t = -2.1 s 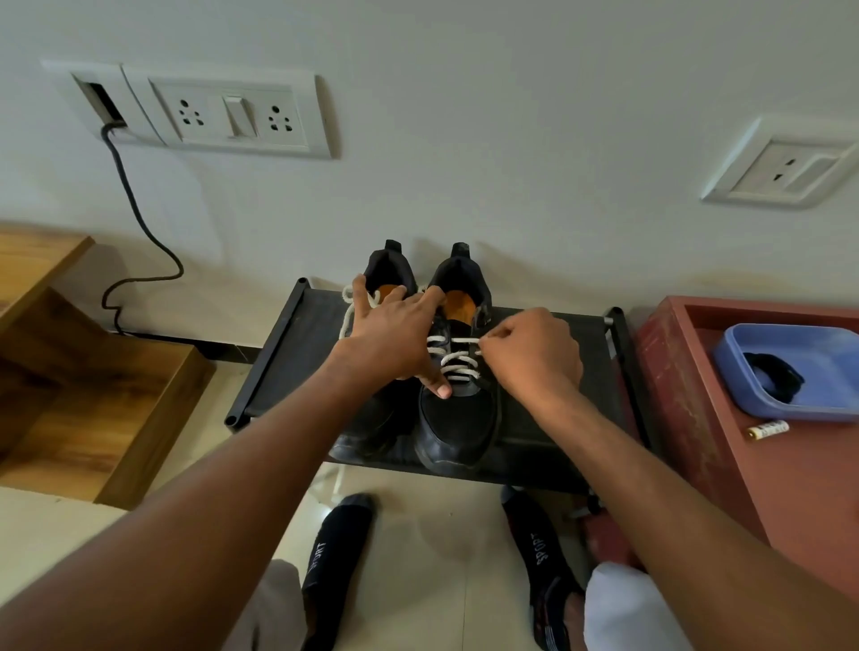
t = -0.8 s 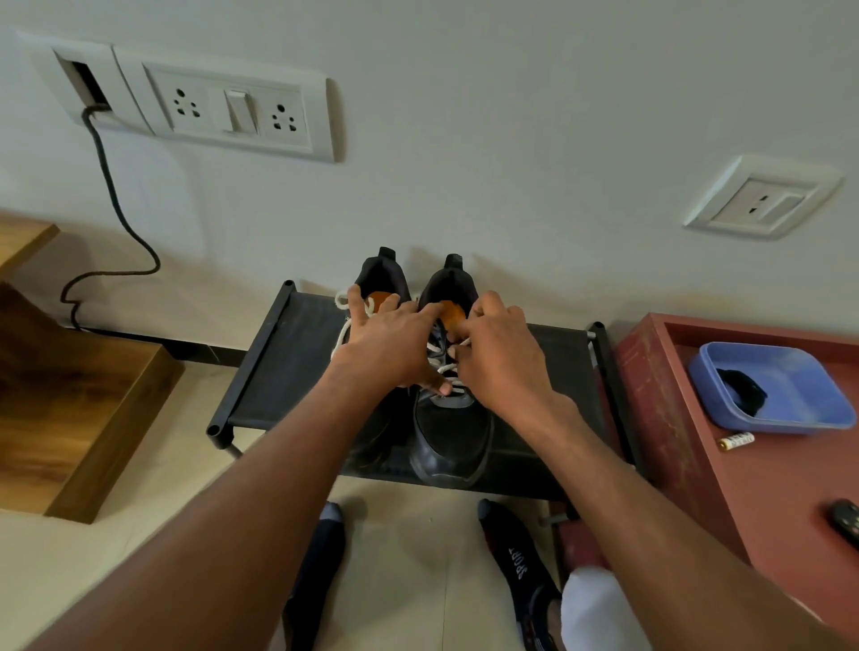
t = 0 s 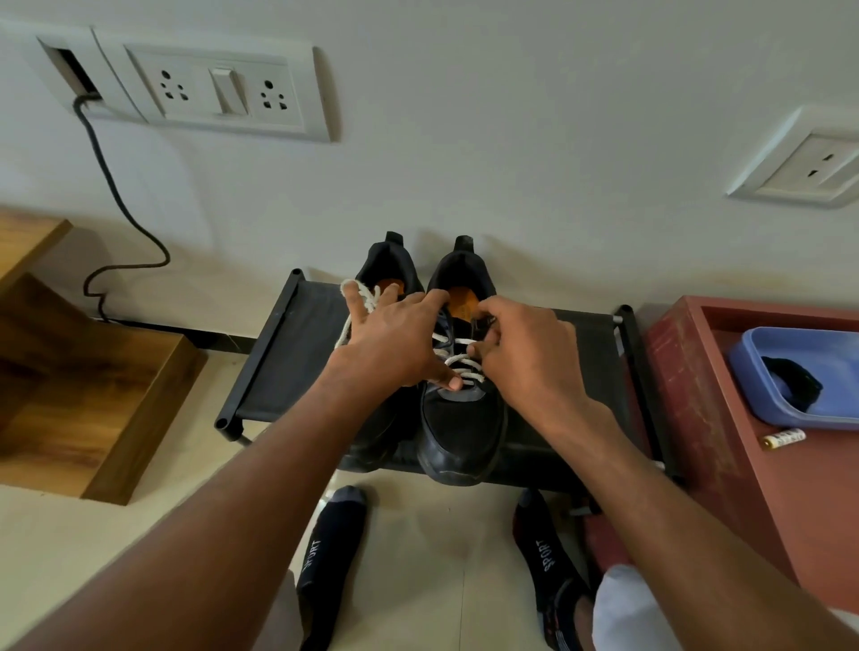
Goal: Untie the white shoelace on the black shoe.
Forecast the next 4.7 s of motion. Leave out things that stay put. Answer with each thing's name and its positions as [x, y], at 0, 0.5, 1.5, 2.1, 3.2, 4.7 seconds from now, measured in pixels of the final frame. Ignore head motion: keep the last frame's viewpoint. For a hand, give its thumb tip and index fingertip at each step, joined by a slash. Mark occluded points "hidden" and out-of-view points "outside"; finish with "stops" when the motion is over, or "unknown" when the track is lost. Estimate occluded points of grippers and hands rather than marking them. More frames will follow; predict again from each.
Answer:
left hand: [460, 379]/[444, 287] [462, 378]/[444, 288] [461, 377]/[442, 295] [458, 380]/[453, 314] [461, 356]/[455, 327] [449, 354]/[449, 340]
right hand: [470, 341]/[474, 303] [473, 339]/[478, 335] [470, 341]/[471, 330] [465, 342]/[482, 330] [478, 320]/[477, 324] [476, 328]/[482, 340]

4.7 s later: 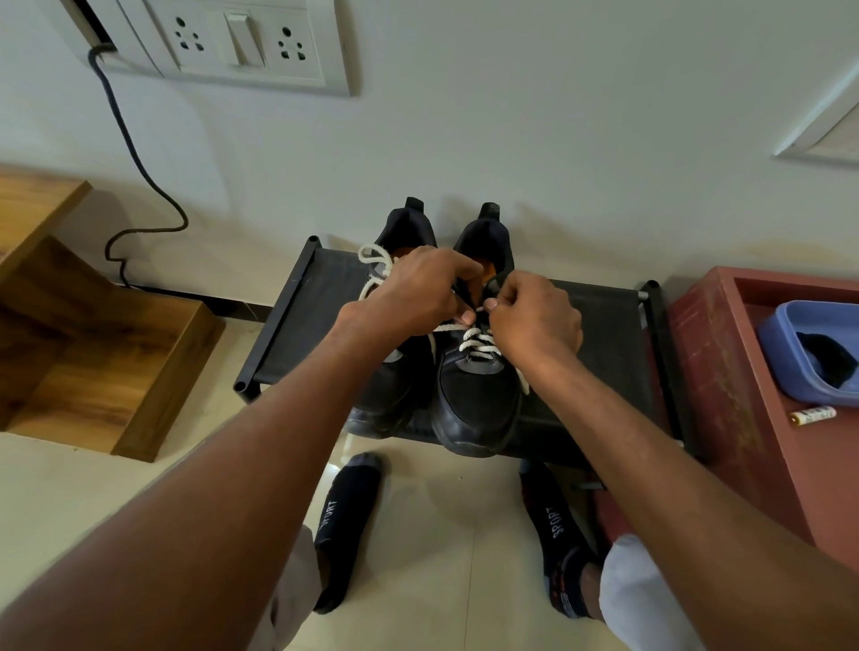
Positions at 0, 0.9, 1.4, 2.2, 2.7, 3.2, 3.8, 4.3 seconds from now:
white shoelace: [478, 338] [480, 345] [475, 335] [478, 331] [495, 337] [480, 333] [477, 317] [485, 337]
left hand: [467, 320]/[468, 306] [480, 328]/[479, 317] [474, 315]/[474, 312] [466, 284]/[464, 294] [489, 310]/[483, 310] [492, 295]/[475, 292] [455, 196]/[466, 209] [486, 316]/[486, 290]
right hand: [496, 295]/[502, 307] [476, 422]/[479, 285] [470, 416]/[480, 275] [470, 420]/[488, 274] [474, 423]/[495, 274] [467, 383]/[486, 274] [477, 394]/[491, 275] [475, 395]/[488, 273]

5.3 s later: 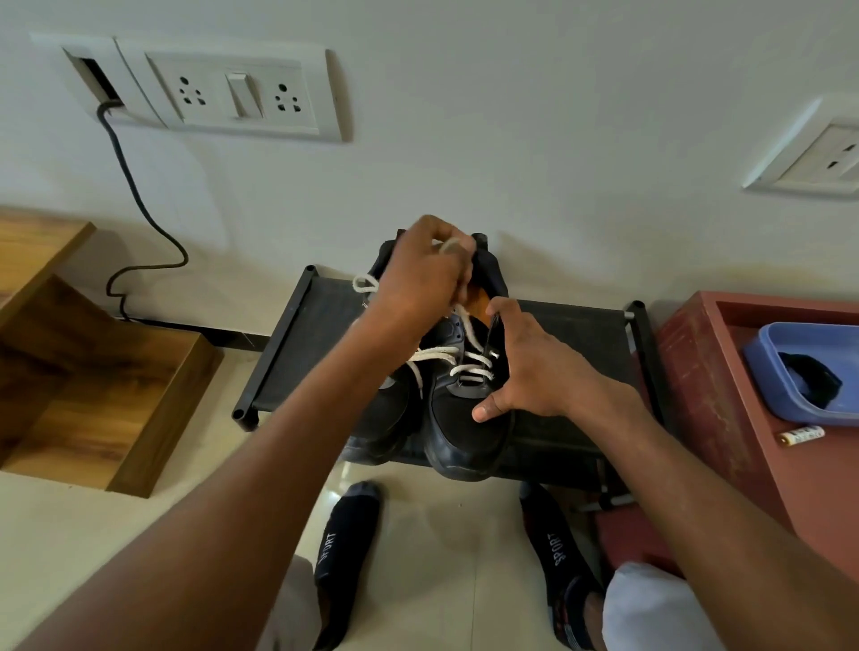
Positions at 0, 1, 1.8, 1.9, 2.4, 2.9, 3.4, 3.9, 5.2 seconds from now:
white shoelace: [464, 352] [455, 362] [469, 363] [462, 366] [471, 361] [484, 360] [469, 368] [506, 369] [487, 369]
left hand: [472, 258]/[472, 263] [391, 311]/[390, 304] [471, 396]/[455, 284] [470, 396]/[453, 282] [468, 394]/[454, 281] [481, 389]/[450, 281] [481, 391]/[451, 281] [481, 394]/[474, 291] [486, 368]/[475, 361]
right hand: [471, 424]/[481, 312] [466, 338]/[469, 330] [482, 336]/[483, 323] [467, 353]/[473, 344] [485, 344]/[482, 316] [559, 248]/[553, 246] [483, 338]/[474, 334] [551, 314]/[550, 314] [478, 431]/[479, 299]

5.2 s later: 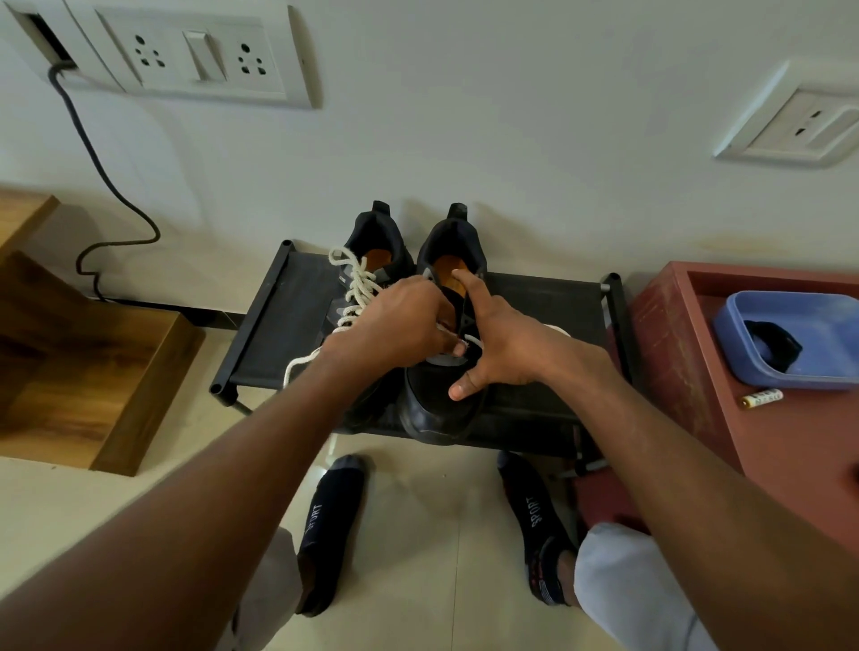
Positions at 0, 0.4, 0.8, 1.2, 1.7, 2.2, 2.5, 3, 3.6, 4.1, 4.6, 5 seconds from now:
white shoelace: [463, 340] [441, 336] [453, 342] [440, 334] [450, 338] [445, 335] [443, 335] [439, 333] [416, 324] [393, 337] [444, 337] [443, 335]
left hand: [462, 339]/[452, 332] [436, 298]/[433, 309] [455, 313]/[449, 313] [450, 277]/[436, 286] [451, 297]/[450, 300] [437, 320]/[428, 310] [439, 271]/[433, 278] [454, 292]/[450, 290] [395, 248]/[408, 253] [382, 303]/[369, 283] [441, 379]/[437, 273] [437, 380]/[425, 260]
right hand: [454, 399]/[456, 270] [455, 399]/[454, 270] [453, 399]/[454, 271] [451, 401]/[450, 275] [449, 403]/[446, 277] [453, 400]/[450, 274] [456, 400]/[454, 277] [453, 400]/[451, 278] [456, 401]/[458, 278] [435, 337]/[443, 313] [458, 324]/[459, 331] [435, 333]/[437, 325]

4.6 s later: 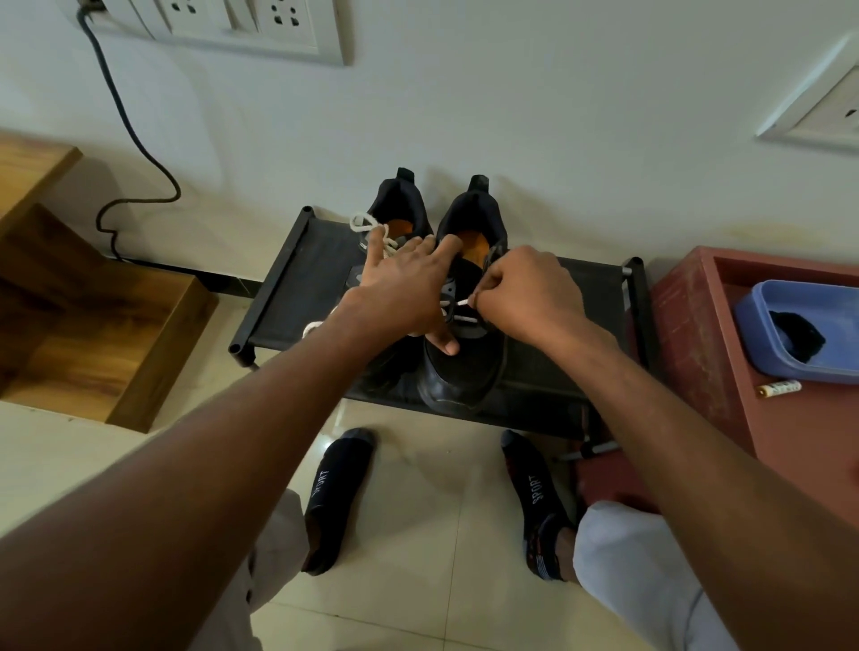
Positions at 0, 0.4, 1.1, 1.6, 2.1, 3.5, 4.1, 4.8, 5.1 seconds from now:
white shoelace: [463, 309] [461, 308] [459, 308] [462, 309] [474, 303] [449, 312] [400, 341] [427, 313] [431, 311]
left hand: [457, 351]/[458, 245] [453, 352]/[448, 231] [451, 352]/[449, 229] [454, 352]/[449, 233] [452, 351]/[447, 226] [451, 347]/[444, 256] [456, 321]/[463, 279] [444, 300]/[448, 291] [438, 297]/[455, 284]
right hand: [477, 297]/[478, 304] [454, 305]/[456, 297] [474, 288]/[473, 287] [469, 304]/[466, 267] [539, 213]/[530, 212] [467, 298]/[462, 298] [476, 293]/[468, 297] [469, 288]/[466, 288] [467, 292]/[465, 289]

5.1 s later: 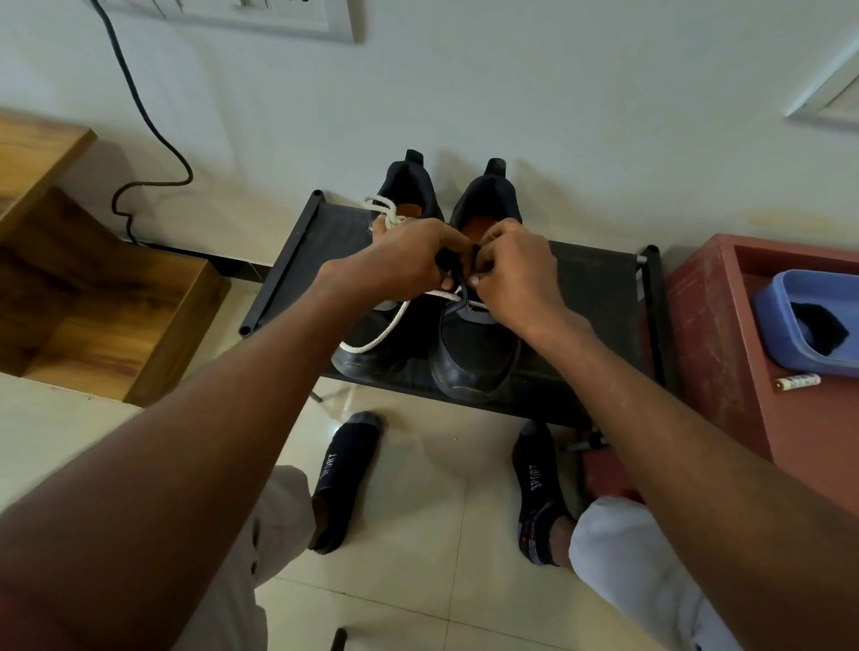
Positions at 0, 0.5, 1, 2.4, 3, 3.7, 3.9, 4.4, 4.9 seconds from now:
white shoelace: [440, 297] [429, 312] [435, 307] [445, 307] [445, 306] [512, 307] [529, 317] [519, 299] [573, 299]
left hand: [447, 283]/[464, 269] [460, 286]/[445, 286] [460, 279]/[446, 280] [450, 295]/[472, 252] [449, 289]/[466, 276] [485, 288]/[480, 262] [490, 338]/[474, 231] [498, 357]/[467, 224] [498, 356]/[468, 226]
right hand: [477, 278]/[475, 275] [472, 288]/[466, 279] [472, 286]/[471, 280] [474, 283]/[471, 276] [480, 289]/[471, 276] [557, 244]/[566, 245] [525, 288]/[537, 284] [517, 303]/[523, 307] [583, 192]/[575, 204]

